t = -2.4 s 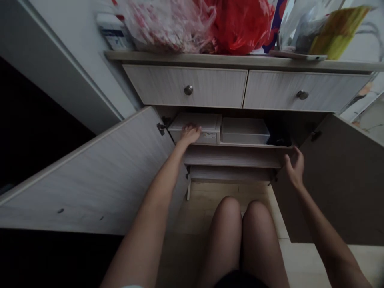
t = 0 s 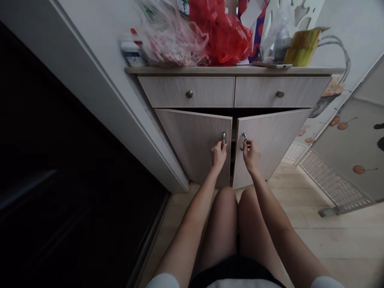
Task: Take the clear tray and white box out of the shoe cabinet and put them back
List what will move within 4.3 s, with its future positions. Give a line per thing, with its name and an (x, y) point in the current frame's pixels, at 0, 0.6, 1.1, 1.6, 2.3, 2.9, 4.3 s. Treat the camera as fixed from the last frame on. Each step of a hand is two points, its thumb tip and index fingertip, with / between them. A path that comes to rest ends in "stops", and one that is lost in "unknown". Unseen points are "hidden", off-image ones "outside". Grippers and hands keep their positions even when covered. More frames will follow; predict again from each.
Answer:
left cabinet door: (200, 146) (199, 144) (198, 143) (197, 142) (198, 145) (198, 145) (191, 152)
right cabinet door: (267, 146) (267, 144) (266, 143) (266, 144) (267, 146) (267, 146) (279, 151)
left hand: (225, 144)/(226, 146) (229, 136)/(228, 138) (229, 134)/(228, 135) (230, 134)/(229, 135) (216, 138)/(218, 154) (218, 138)/(221, 153) (201, 165)/(201, 166)
right hand: (245, 142)/(245, 142) (239, 133)/(239, 135) (238, 130)/(238, 131) (237, 129)/(238, 129) (250, 134)/(248, 150) (251, 135)/(247, 150) (271, 165)/(268, 164)

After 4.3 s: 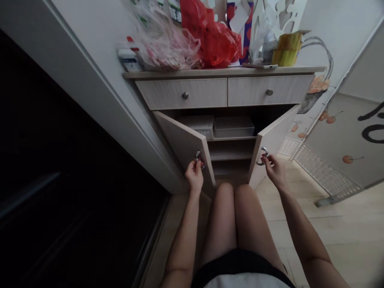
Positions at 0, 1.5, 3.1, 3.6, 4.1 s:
left cabinet door: (188, 150) (136, 165) stops
right cabinet door: (270, 144) (312, 154) stops
clear plastic tray: (233, 127) (233, 127) (235, 172) stops
left hand: (199, 161)/(199, 162) (183, 158)/(179, 154) (213, 186)/(215, 186) unknown
right hand: (263, 157)/(261, 157) (357, 175)/(348, 161) (262, 181)/(260, 183) (255, 157)/(256, 155) (252, 128)/(254, 127)

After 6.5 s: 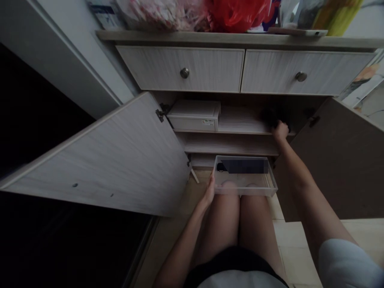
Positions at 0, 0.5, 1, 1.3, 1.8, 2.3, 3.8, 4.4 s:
dark patterned folded umbrella: (273, 120) (255, 163) (242, 178) (242, 177) (245, 172) stops
dark patterned folded umbrella: (284, 121) (284, 121) (284, 121) (284, 121) (284, 120) (277, 125) (244, 181) (243, 182)
right hand: (274, 127)/(277, 122) (275, 162)/(271, 155) (266, 176)/(255, 171) (264, 177)/(254, 172) (279, 127)/(287, 123) (281, 131)/(282, 127) (263, 186)/(253, 179) (261, 188)/(252, 182)

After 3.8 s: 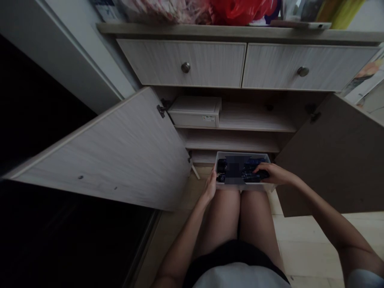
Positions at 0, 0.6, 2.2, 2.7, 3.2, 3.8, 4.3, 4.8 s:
small black object: (270, 107) (270, 107) (270, 107) (263, 126) (254, 151) (226, 171) stops

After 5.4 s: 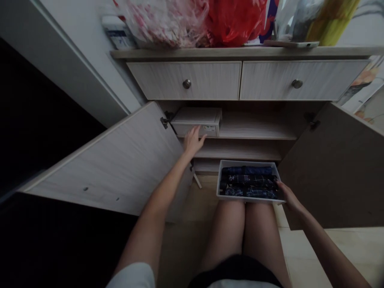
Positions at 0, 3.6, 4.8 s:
white box: (197, 122) (237, 144) (239, 126)
left hand: (208, 136)/(203, 129) (205, 144)/(209, 146) (221, 129)/(218, 132)

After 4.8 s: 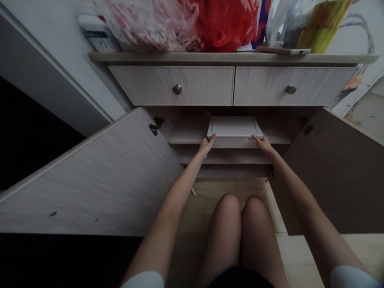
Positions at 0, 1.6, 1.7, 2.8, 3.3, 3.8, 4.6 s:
left cabinet door: (109, 180) (109, 180) (109, 180) (109, 180) (118, 181) (174, 171) (194, 150)
right cabinet door: (333, 174) (333, 174) (333, 174) (333, 174) hidden hidden (271, 151)
white box: (234, 132) (232, 120) (232, 120) (232, 121) (232, 121) (232, 121) hidden
left hand: (216, 136)/(213, 138) (213, 125)/(213, 126) (212, 125)/(213, 125) (126, 206)/(126, 197) (59, 215)/(69, 213) (164, 198)/(164, 192) (226, 144)/(226, 150)
right hand: (252, 136)/(254, 131) (251, 125)/(252, 124) (252, 125)/(252, 124) unknown

